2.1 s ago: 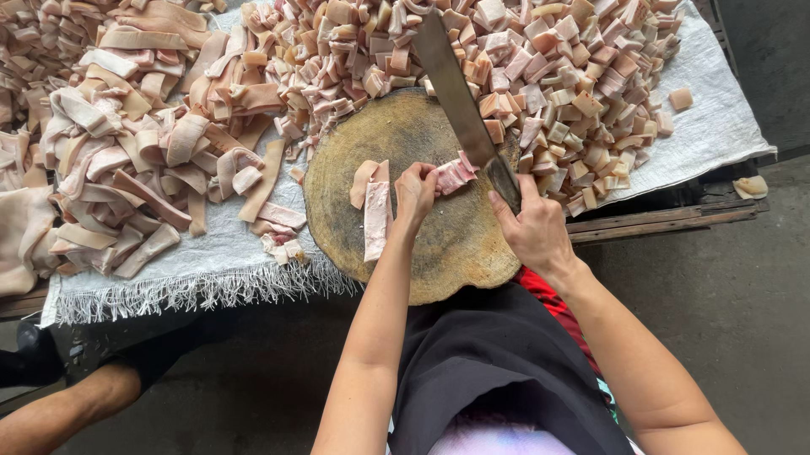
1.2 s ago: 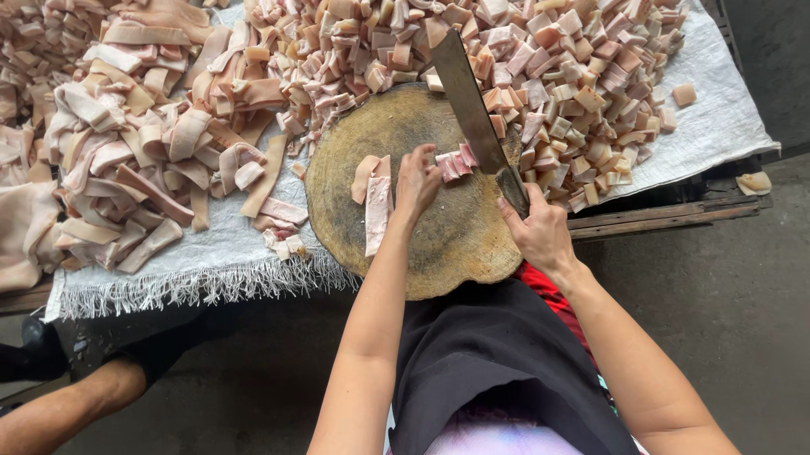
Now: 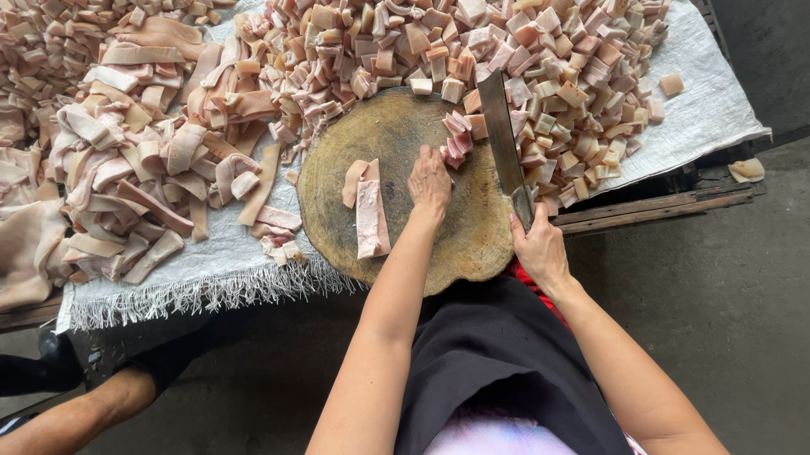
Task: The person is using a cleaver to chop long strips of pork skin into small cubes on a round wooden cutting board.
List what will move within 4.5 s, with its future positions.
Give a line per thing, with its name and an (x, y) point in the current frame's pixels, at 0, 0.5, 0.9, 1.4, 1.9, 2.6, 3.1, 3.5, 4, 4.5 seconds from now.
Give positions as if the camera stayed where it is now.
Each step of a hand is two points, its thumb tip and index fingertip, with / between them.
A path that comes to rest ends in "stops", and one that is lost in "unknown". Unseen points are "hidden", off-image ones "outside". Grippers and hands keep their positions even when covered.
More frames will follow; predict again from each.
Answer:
steel cleaver: (502, 142) (459, 201) (477, 107) (483, 52) (494, 141) (455, 143) (446, 78) (462, 138) (451, 83) (457, 102)
white fatty pork skin strip: (368, 217) (368, 217) (356, 201) (361, 211) (441, 164) (438, 171) (431, 164) (432, 166) stops
left hand: (436, 159)/(437, 161) (381, 160)/(377, 141) (369, 221)/(343, 195) (369, 212)/(358, 206) (424, 158)/(419, 160) (414, 180)/(406, 177) (416, 176)/(410, 173) (412, 176)/(407, 171) (414, 176)/(409, 171) (420, 176)/(417, 170)
right hand: (512, 215)/(528, 213) (503, 252)/(519, 241) (522, 135)/(541, 137) (520, 132)/(534, 137) (516, 212)/(532, 205) (484, 204)/(502, 197) (484, 182)/(496, 174) (498, 198)/(511, 194) (481, 187)/(497, 181) (489, 185)/(504, 177)

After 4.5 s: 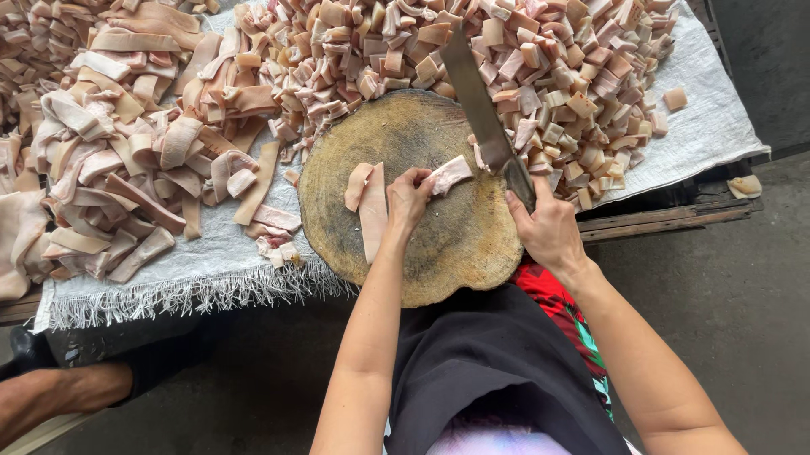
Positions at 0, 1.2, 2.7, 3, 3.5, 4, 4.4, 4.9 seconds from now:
steel cleaver: (478, 107) (464, 139) (481, 159) (466, 113) (462, 156) (439, 176) (505, 105) (507, 114)
short curled pork skin strip: (357, 185) (357, 185) (451, 179) (449, 181) (442, 189) (440, 187) (442, 181) hidden
handful of pork skin cubes: hidden hidden hidden hidden (485, 150) (485, 150) (485, 150) (482, 107)
left hand: (431, 179)/(428, 173) (435, 180)/(436, 174) (438, 184)/(433, 180) (433, 189)/(429, 184) (428, 190)/(426, 190) (430, 190)/(426, 190) (452, 183)/(435, 170) (483, 108)/(461, 87)
right hand: (508, 193)/(522, 185) (496, 213)/(508, 213) (506, 226)/(525, 222) (501, 213)/(517, 201) (495, 221)/(509, 215) (472, 232)/(488, 226) (528, 196)/(544, 190) (522, 185)/(533, 186)

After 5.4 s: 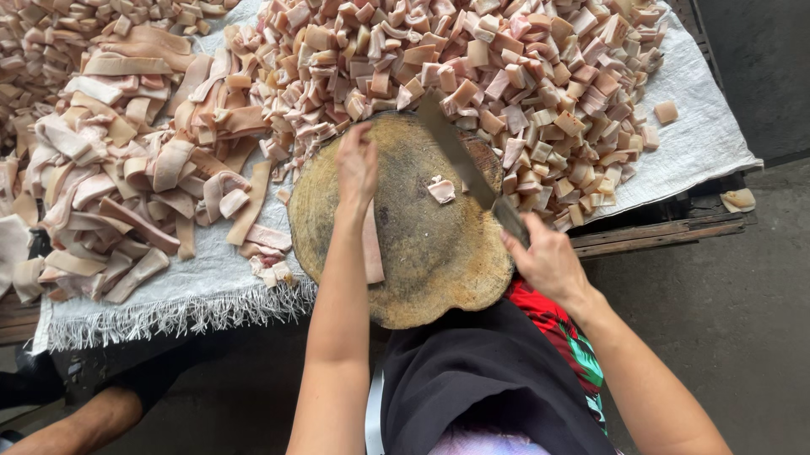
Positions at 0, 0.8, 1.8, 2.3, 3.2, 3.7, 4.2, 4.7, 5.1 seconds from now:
steel cleaver: (462, 158) (475, 173) (437, 174) (446, 114) (457, 120) (440, 147) (437, 181) (431, 194) (434, 139)
wide flat pork skin strip: (372, 245) (398, 190) (415, 208) (417, 212) (418, 215) (416, 220) (417, 218) (425, 218) (431, 213)
left hand: (374, 142)/(371, 128) (409, 230)/(407, 207) (386, 225)/(382, 216) (392, 223)/(388, 214) (390, 226)/(389, 220) (395, 223)/(390, 217) (399, 221)/(395, 215) (409, 217)/(404, 213) (414, 213)/(410, 211)
right hand: (504, 236)/(515, 225) (499, 241)/(517, 230) (467, 237)/(486, 225) (479, 221)/(492, 207) (482, 230)/(497, 223) (482, 230)/(496, 217) (477, 244)/(492, 235) (466, 253)/(483, 247) (474, 234)/(488, 220)

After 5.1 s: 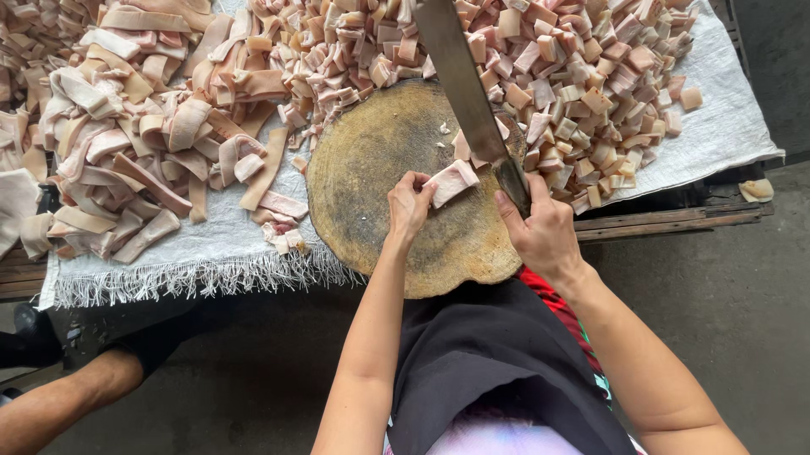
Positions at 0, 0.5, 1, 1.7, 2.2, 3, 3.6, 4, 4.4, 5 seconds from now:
steel cleaver: (466, 99) (459, 162) (437, 184) (518, 130) (435, 89) (409, 174) (388, 107) (393, 79) (405, 111) (410, 122)
handful of pork skin cubes: (476, 145) (476, 145) (476, 145) (482, 135) (450, 60) stops
bunch of tan pork skin strips: hidden hidden hidden (241, 109) (241, 109) (211, 120) (268, 92) (252, 51) (366, 142) (366, 142)
bunch of pale curled pork skin strips: hidden hidden hidden (240, 155) (240, 155) (240, 155) (240, 155) (240, 155) (240, 155) (247, 131)
left hand: (432, 184)/(427, 182) (428, 181)/(426, 177) (424, 186)/(421, 180) (486, 173)/(452, 131) (341, 102)/(310, 77) (229, 139)/(198, 81) (269, 119)/(263, 91) (279, 98)/(241, 57) (306, 140)/(272, 105) (252, 138)/(247, 122)
right hand: (500, 199)/(514, 186) (494, 222)/(508, 218) (473, 238)/(490, 228) (525, 203)/(543, 195) (465, 172)/(479, 170) (450, 230)/(465, 214) (425, 168)/(441, 159) (421, 138)/(436, 140) (431, 166)/(450, 157) (438, 175)/(455, 164)

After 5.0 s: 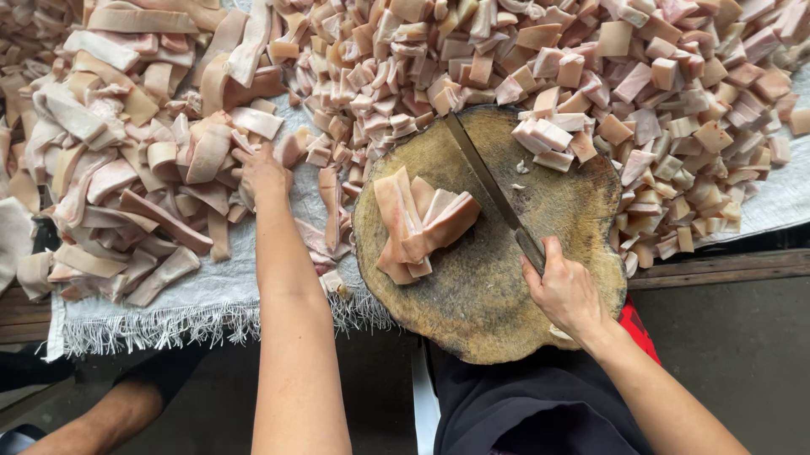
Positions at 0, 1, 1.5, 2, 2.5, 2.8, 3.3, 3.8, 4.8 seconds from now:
steel cleaver: (489, 183) (540, 158) (587, 166) (675, 149) (640, 195) (620, 200) (626, 204) (646, 199) (604, 197)
handful of pork skin cubes: (553, 139) (553, 139) (574, 122) hidden hidden hidden hidden hidden hidden
bunch of pale curled pork skin strips: (272, 158) (414, 171) (408, 241) (423, 278) stops
long pale pork skin strip: hidden hidden hidden outside outside outside (549, 355) (754, 359) (650, 337)
left hand: (278, 166)/(271, 146) (441, 171)/(397, 155) (480, 229)/(461, 174) (562, 342)/(569, 325) (547, 228)/(537, 224) (525, 157)/(517, 115) (441, 235)/(428, 216) (521, 214)/(513, 207) (482, 242)/(470, 233)
right hand: (525, 259)/(544, 243) (568, 246)/(583, 231) (629, 223)/(652, 214) (694, 248)/(705, 240) (636, 281)/(658, 272) (627, 284)/(649, 270) (641, 295)/(650, 282) (638, 290)/(660, 271) (630, 280)/(641, 273)

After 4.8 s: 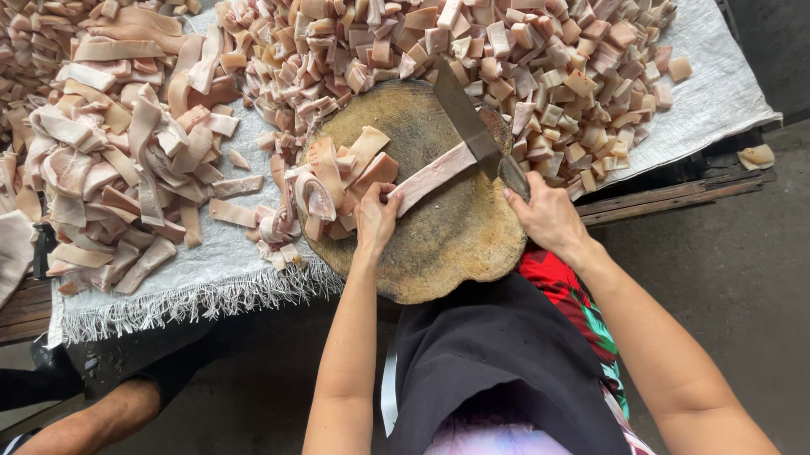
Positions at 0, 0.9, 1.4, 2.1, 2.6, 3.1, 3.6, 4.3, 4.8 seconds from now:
steel cleaver: (472, 126) (476, 79) (467, 119) (467, 121) (446, 141) (471, 81) (457, 113) (456, 135) (477, 168)
left hand: (399, 192)/(392, 188) (402, 183)/(396, 173) (404, 181)/(400, 174) (413, 177)/(406, 168) (417, 173)/(412, 166) (435, 172)/(430, 162) (433, 174)/(431, 165) (396, 180)/(390, 162) (376, 190)/(365, 172)
right hand: (507, 191)/(521, 187) (510, 169)/(528, 167) (501, 183)/(518, 180) (502, 185)/(518, 191) (478, 203)/(498, 194) (500, 183)/(513, 179) (498, 199)/(511, 193) (502, 216)/(515, 205) (520, 228)/(535, 215)

